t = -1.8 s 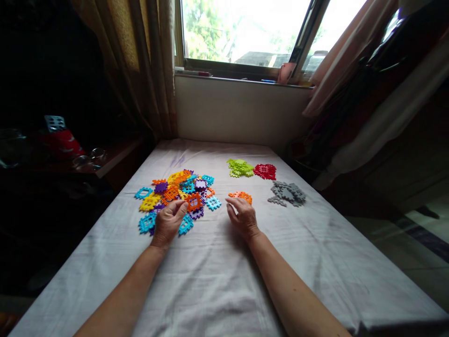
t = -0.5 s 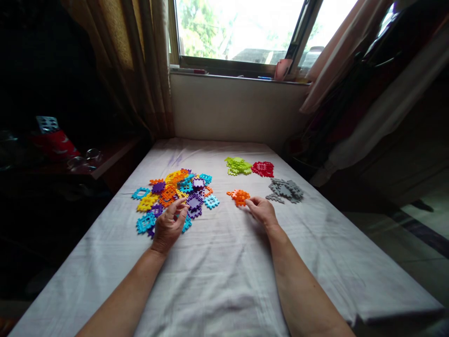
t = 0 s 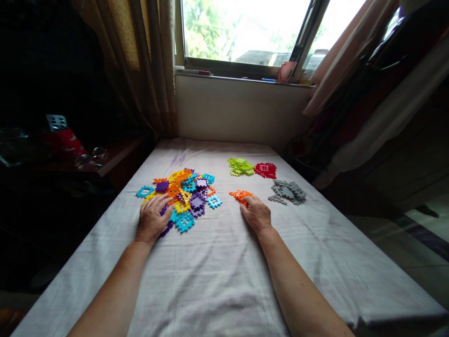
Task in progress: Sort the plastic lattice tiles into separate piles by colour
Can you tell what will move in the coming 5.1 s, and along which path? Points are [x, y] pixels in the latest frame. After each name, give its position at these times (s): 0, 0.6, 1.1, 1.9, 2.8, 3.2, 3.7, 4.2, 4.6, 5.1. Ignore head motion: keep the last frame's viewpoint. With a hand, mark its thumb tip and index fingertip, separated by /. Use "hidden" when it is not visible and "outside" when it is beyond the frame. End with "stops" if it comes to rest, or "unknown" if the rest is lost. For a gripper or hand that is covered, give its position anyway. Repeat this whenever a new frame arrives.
orange lattice tile: [173, 191] [173, 191] [169, 194] [218, 210] [249, 199] [249, 199] [249, 199] hidden hidden hidden
orange lattice tile: hidden hidden hidden [166, 200] [166, 200] [159, 198] [208, 208] [244, 185] [248, 196] hidden
left hand: [171, 205]/[173, 199] [183, 209]/[185, 208] [170, 200]/[165, 197] [211, 211]/[211, 203] [164, 208]/[162, 202] [163, 201]/[161, 201] [203, 216]/[206, 213] [199, 214]/[202, 202] [185, 207]/[187, 195] [176, 203]/[177, 194]
right hand: [242, 204]/[241, 202] [232, 207]/[230, 208] [232, 208]/[228, 208] [219, 208]/[216, 206] [259, 196]/[256, 192] [264, 196]/[260, 193] [219, 206]/[217, 200] [247, 188]/[244, 187] [256, 193]/[255, 192] [227, 192]/[225, 193]

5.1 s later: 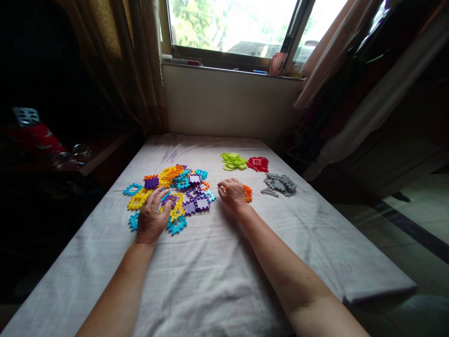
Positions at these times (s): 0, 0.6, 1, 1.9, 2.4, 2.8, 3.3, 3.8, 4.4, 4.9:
orange lattice tile: [204, 185] [201, 183] [236, 177] hidden hidden hidden hidden hidden hidden hidden
orange lattice tile: hidden [176, 170] [176, 170] [176, 170] [176, 170] [173, 173] [232, 174] [235, 178] hidden hidden
orange lattice tile: hidden hidden hidden hidden hidden hidden [179, 167] [179, 167] [179, 167] [191, 158]
pile of orange tiles: [243, 193] [243, 193] [243, 193] [239, 175] [238, 179] stops
left hand: [168, 200]/[168, 191] [166, 199]/[167, 190] [167, 199]/[167, 190] [161, 198]/[160, 190] [130, 190]/[127, 186] [131, 190]/[130, 186] stops
right hand: [221, 187]/[218, 188] [205, 184]/[206, 185] [239, 179]/[237, 179] [231, 178]/[235, 173] [196, 179]/[195, 174] [172, 177]/[173, 178] [233, 168]/[233, 169] [239, 169]/[239, 169] [182, 165]/[183, 166] [197, 160]/[194, 159]

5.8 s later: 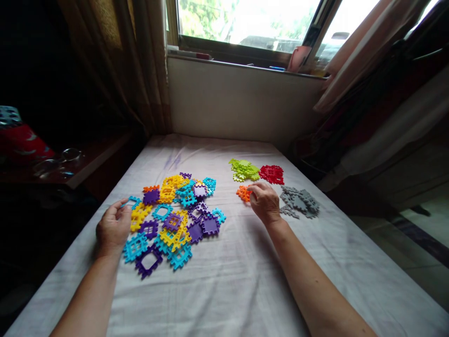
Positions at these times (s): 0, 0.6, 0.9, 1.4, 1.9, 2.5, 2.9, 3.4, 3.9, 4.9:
orange lattice tile: [151, 189] [150, 190] [150, 194] [212, 186] [254, 194] hidden hidden hidden hidden hidden
solid purple square tile: [151, 197] [151, 197] [142, 204] [143, 205] [149, 205] [154, 201] [138, 202] stops
left hand: [128, 207]/[126, 201] [128, 208]/[128, 202] [134, 208]/[132, 202] [137, 208]/[137, 202] [145, 211]/[144, 205] [155, 213]/[152, 200] [187, 247]/[187, 218] [187, 237]/[181, 212] [180, 229]/[179, 217] [182, 230]/[178, 211]
right hand: [253, 192]/[245, 192] [158, 185]/[160, 183] [153, 191]/[156, 190] [216, 187]/[216, 185] [257, 199]/[254, 197] [221, 232]/[213, 210] [207, 226]/[203, 205] [198, 228]/[202, 199] [207, 193]/[213, 180] [195, 209]/[200, 204]

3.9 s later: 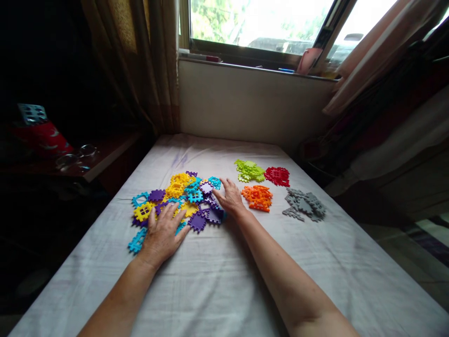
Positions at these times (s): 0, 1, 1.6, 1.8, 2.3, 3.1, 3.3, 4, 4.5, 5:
solid purple square tile: hidden [205, 206] [223, 201] [235, 216] [236, 220] [236, 220] [236, 220] hidden hidden hidden
solid purple square tile: [213, 222] [213, 222] [213, 222] [213, 222] [210, 224] [241, 223] [241, 223] hidden hidden hidden
solid purple square tile: [197, 223] [197, 223] [197, 223] [197, 223] [198, 225] [198, 227] [198, 226] [243, 231] [237, 227] [244, 224]
turquoise lattice tile: hidden hidden [214, 221] [214, 221] [214, 221] [214, 221] [214, 221] hidden hidden [193, 232]
left hand: [185, 224]/[185, 212] [187, 225]/[183, 207] [191, 228]/[193, 210] [201, 233]/[205, 217] [208, 230]/[210, 226] [197, 235]/[196, 229] [200, 234]/[200, 232] [236, 220]/[235, 220] [211, 239]/[216, 236] [196, 232]/[194, 228]
right hand: [212, 191]/[218, 179] [200, 206]/[205, 201] [228, 201]/[226, 198] [240, 213]/[238, 210] [237, 225]/[233, 217] [249, 219]/[246, 216] [248, 220]/[244, 213] [247, 218]/[241, 211] [233, 234]/[230, 220] [244, 221]/[243, 212]

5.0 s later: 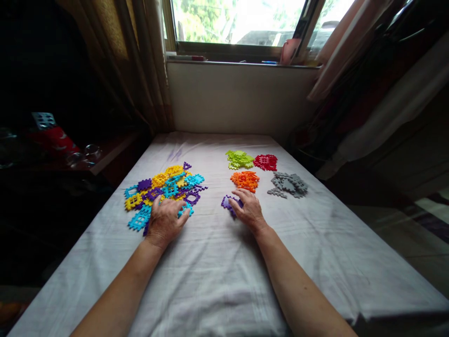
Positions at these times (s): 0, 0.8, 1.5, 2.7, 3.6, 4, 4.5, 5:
solid purple square tile: [230, 202] [238, 206] stops
purple lattice tile: [192, 198] [225, 201] [222, 202] [222, 202] [222, 202] hidden hidden hidden
small purple tile: [201, 188] [201, 188] [206, 186] [227, 194] hidden hidden hidden hidden
purple four-hole tile: [154, 194] [154, 194] [154, 194] [154, 194] [154, 194] [153, 193] [201, 195] [224, 208]
left hand: [188, 209]/[187, 207] [224, 205]/[223, 203] [205, 190]/[204, 191] [183, 195]/[180, 196] [190, 196]/[189, 195] [156, 196]/[151, 189] [199, 201]/[197, 189] [223, 218]/[224, 202]
right hand: [230, 199]/[230, 194] [247, 191]/[241, 194] [247, 191]/[241, 196] stops

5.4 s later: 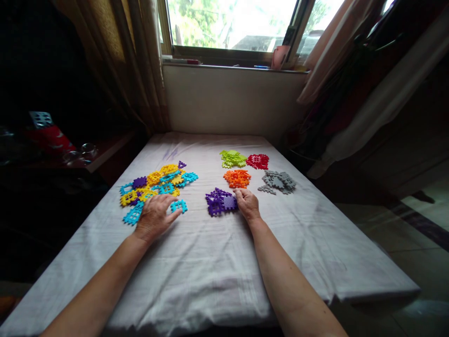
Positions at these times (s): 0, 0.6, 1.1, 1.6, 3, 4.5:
purple open frame tile: [147, 220] [147, 219] [175, 208] [216, 193] [215, 196] hidden
purple lattice tile: hidden hidden hidden [135, 198] [135, 198] [229, 195]
left hand: [180, 209]/[178, 203] [156, 224]/[155, 216] [176, 200]/[173, 203] [217, 182]/[215, 187] [165, 205]/[166, 198] [226, 191]/[226, 191]

